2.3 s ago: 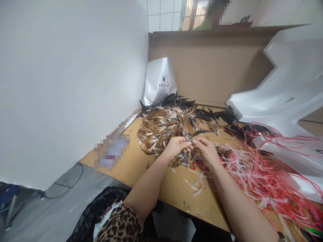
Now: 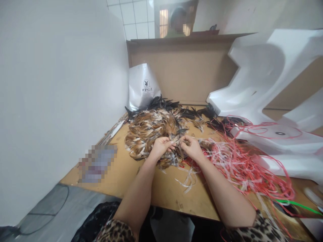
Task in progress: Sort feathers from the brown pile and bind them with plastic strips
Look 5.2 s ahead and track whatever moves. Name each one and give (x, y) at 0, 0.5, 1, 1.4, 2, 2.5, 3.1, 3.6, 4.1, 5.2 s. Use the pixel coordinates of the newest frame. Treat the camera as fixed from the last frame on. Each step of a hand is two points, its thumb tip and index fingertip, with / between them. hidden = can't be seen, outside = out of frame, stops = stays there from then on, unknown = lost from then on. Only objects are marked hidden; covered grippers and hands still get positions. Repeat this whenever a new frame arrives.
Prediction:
small bunch of brown dark-tipped feathers: (178, 136) (178, 136) (180, 135) (180, 136) (174, 132) (177, 137) (181, 137) (180, 136) (181, 138) (170, 130)
left hand: (175, 142)/(174, 144) (174, 141)/(173, 143) (176, 142)/(175, 144) (177, 143)/(176, 146) (172, 139)/(173, 141) (174, 141)/(174, 142) (178, 145)/(178, 148) (176, 141)/(177, 143) (176, 142)/(177, 144) (169, 137)/(171, 139)

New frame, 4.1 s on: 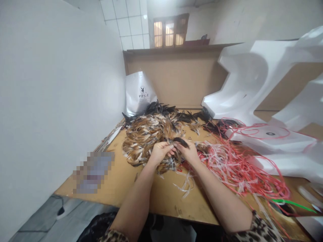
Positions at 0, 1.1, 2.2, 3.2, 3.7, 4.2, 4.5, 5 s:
small bunch of brown dark-tipped feathers: (177, 142) (166, 135) (173, 139) (174, 141) (176, 140) (168, 136) stops
left hand: (172, 146)/(173, 148) (166, 141)/(167, 143) (172, 147)/(173, 147) (173, 149)/(174, 150) (174, 147)/(174, 150) (169, 143)/(170, 145) stops
right hand: (176, 144)/(175, 143) (181, 148)/(179, 149) (176, 144)/(176, 146) (175, 146)/(174, 146) (175, 144)/(175, 145) (176, 145)/(176, 146) (175, 151)/(176, 151) (178, 144)/(178, 144)

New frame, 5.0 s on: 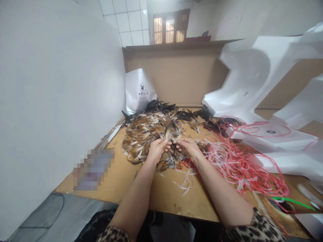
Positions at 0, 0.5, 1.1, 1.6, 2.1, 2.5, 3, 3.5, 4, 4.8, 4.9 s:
small bunch of brown dark-tipped feathers: (168, 134) (171, 136) (171, 136) (170, 135) (172, 137) (174, 137) (174, 137) (163, 133) (168, 139) (171, 140) (172, 140)
left hand: (168, 140)/(169, 142) (171, 143)/(172, 144) (171, 143)/(172, 144) (171, 143)/(172, 144) (172, 143)/(173, 144) (173, 144)/(173, 146) (174, 144)/(174, 148) (165, 142)/(164, 141) (170, 147)/(170, 148) (172, 145)/(173, 145) (172, 146)/(172, 147)
right hand: (178, 142)/(178, 142) (175, 142)/(175, 143) (175, 142)/(175, 143) (176, 142)/(176, 144) (175, 142)/(176, 144) (175, 142)/(177, 143) (175, 142)/(175, 145) (176, 142)/(174, 139) (172, 147)/(171, 145) (175, 144)/(173, 144) (174, 144)/(173, 144)

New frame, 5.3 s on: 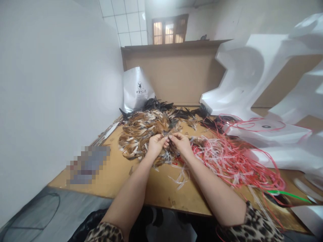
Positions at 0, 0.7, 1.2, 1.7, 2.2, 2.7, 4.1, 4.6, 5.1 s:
small bunch of brown dark-tipped feathers: (169, 133) (166, 134) (171, 132) (164, 128) (165, 133) (164, 132) (165, 131) (170, 136) (171, 136)
thin pale plastic strip: hidden hidden hidden hidden hidden (184, 155) (180, 138) (176, 144) (178, 142)
left hand: (168, 137)/(168, 139) (167, 140)/(168, 141) (170, 139)/(171, 143) (166, 137)/(168, 138) (168, 139)/(169, 140) (167, 138)/(169, 139) (168, 138)/(171, 138) (172, 143)/(174, 143) (171, 143)/(173, 144)
right hand: (170, 136)/(171, 137) (170, 137)/(169, 136) (170, 136)/(173, 140) (166, 142)/(166, 134) (168, 141)/(169, 136) (188, 165)/(188, 166) (182, 139)/(182, 140) (181, 145)/(179, 146) (183, 141)/(182, 142)

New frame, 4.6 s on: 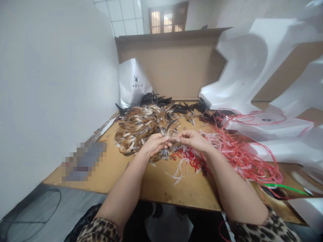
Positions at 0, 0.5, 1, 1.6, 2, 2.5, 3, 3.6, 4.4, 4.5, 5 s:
small bunch of brown dark-tipped feathers: (167, 131) (168, 130) (174, 132) (184, 150) (173, 129) (172, 144) (177, 131) (173, 144) (176, 134) (176, 134) (174, 141)
thin pale plastic strip: (173, 139) (175, 137) (174, 137) (178, 146) (173, 137) (169, 142) (173, 137) (171, 142) (173, 142) (174, 142) (174, 138)
left hand: (169, 138)/(171, 138) (168, 138)/(170, 139) (172, 140)/(172, 143) (180, 153)/(178, 155) (172, 137)/(172, 140) (171, 144)/(172, 147) (172, 138)/(173, 141) (171, 146)/(172, 149) (173, 146)/(174, 147) (173, 145)/(175, 147) (170, 140)/(171, 142)

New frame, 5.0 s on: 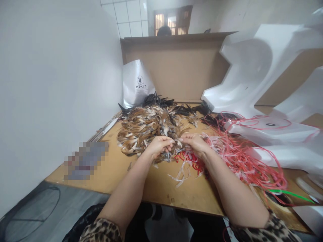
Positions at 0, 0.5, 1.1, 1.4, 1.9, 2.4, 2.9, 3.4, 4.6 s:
left hand: (174, 142)/(174, 143) (175, 140)/(175, 137) (174, 140)/(175, 144) (174, 138)/(176, 140) (174, 138)/(177, 139) (177, 144)/(176, 141) (178, 146)/(176, 145) (175, 143)/(174, 143) (175, 142)/(173, 142)
right hand: (180, 140)/(182, 141) (180, 139)/(185, 142) (180, 138)/(185, 142) (179, 139)/(184, 142) (178, 140)/(183, 143) (180, 142)/(179, 139) (178, 140)/(179, 139) (177, 142)/(175, 139) (178, 139)/(178, 141)

